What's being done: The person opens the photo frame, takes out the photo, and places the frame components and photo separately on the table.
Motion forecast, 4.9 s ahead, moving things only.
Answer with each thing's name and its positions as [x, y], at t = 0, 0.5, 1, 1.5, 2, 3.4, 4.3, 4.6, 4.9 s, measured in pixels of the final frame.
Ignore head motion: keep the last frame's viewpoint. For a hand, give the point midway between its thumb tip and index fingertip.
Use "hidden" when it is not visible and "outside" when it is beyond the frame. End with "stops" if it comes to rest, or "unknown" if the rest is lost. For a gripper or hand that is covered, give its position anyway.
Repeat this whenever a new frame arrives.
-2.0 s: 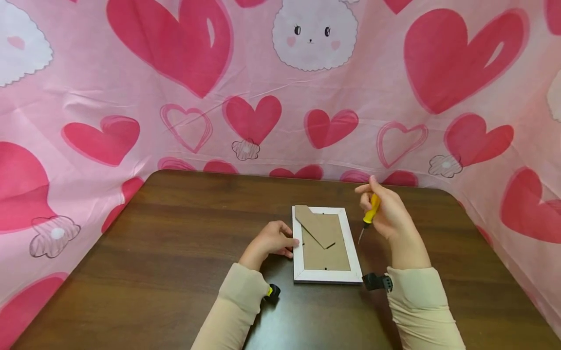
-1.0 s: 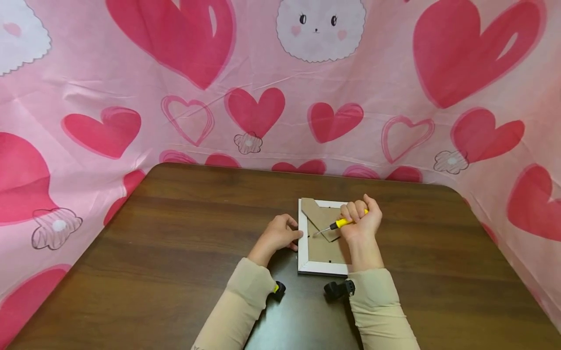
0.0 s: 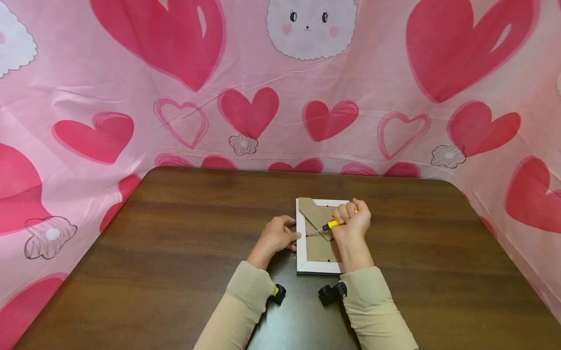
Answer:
yellow-handled screwdriver: [332, 224] [326, 222] [318, 220] [309, 218] [315, 219] [335, 215] [370, 218] [376, 212] [375, 214]
left hand: [299, 231] [299, 231] [299, 231] [298, 231] [298, 231] [296, 233] [284, 234] [287, 239] [293, 248]
right hand: [355, 208] [345, 204] [327, 201] [312, 202] [322, 200] [350, 191] [355, 185] [360, 184] [354, 191]

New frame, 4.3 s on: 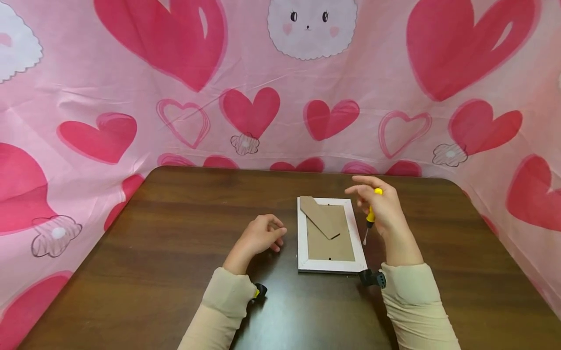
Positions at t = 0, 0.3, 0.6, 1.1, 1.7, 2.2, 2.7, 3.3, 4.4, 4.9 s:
yellow-handled screwdriver: [371, 217] [377, 211] [376, 213] [369, 213] [357, 205] [357, 204] [358, 205] [359, 206] [371, 214] [382, 227]
left hand: [285, 233] [288, 238] [294, 246] [301, 258] [302, 268] [302, 269] [301, 268] [297, 264] [293, 253] [292, 250]
right hand: [356, 184] [360, 183] [355, 190] [349, 197] [348, 203] [348, 203] [350, 205] [352, 207] [360, 215] [365, 219]

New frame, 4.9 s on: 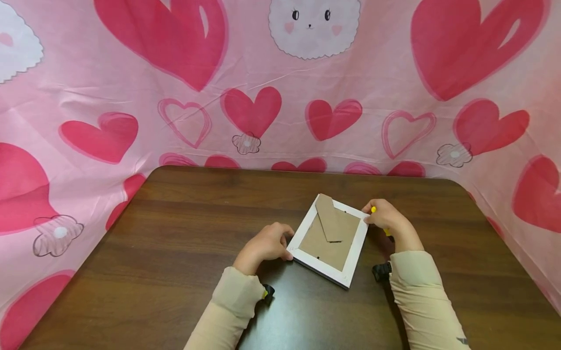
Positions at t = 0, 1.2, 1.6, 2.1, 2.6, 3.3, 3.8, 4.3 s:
yellow-handled screwdriver: [385, 228] [399, 242] [402, 243] [402, 243] [404, 246] [389, 226] [384, 227] [384, 228]
left hand: [293, 251] [286, 237] [284, 239] [284, 234] [283, 229] [283, 241] [290, 248] [289, 246]
right hand: [367, 220] [374, 229] [377, 231] [379, 234] [380, 238] [375, 221] [370, 224] [369, 227]

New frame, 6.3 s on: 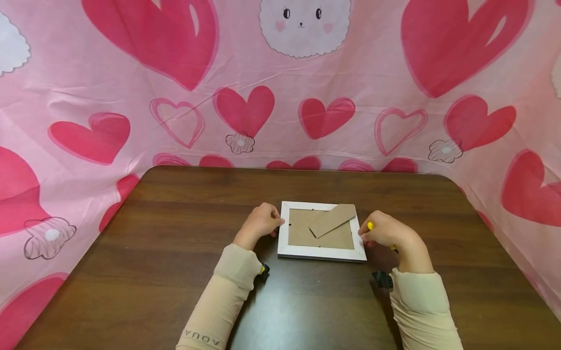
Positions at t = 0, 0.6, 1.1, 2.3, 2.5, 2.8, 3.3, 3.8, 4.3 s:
yellow-handled screwdriver: [387, 242] [386, 219] [339, 206] [321, 214] [319, 215] [317, 215] [317, 218] [318, 222] [312, 217]
right hand: [365, 239] [365, 189] [358, 175] [345, 199] [343, 201] [341, 201] [343, 208] [343, 211] [334, 200]

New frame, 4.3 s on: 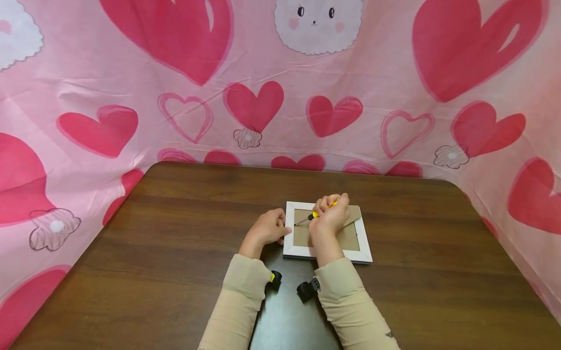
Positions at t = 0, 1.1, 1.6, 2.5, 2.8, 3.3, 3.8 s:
yellow-handled screwdriver: [316, 214] [310, 208] [308, 209] [291, 200] [296, 205] [300, 209] [314, 210]
right hand: [339, 199] [326, 184] [314, 194] [292, 192] [297, 190] [308, 193] [327, 193]

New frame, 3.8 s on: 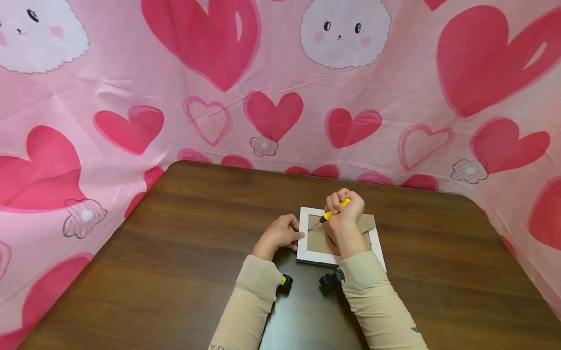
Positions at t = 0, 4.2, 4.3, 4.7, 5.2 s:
yellow-handled screwdriver: [329, 215] hidden hidden [418, 232] [418, 232]

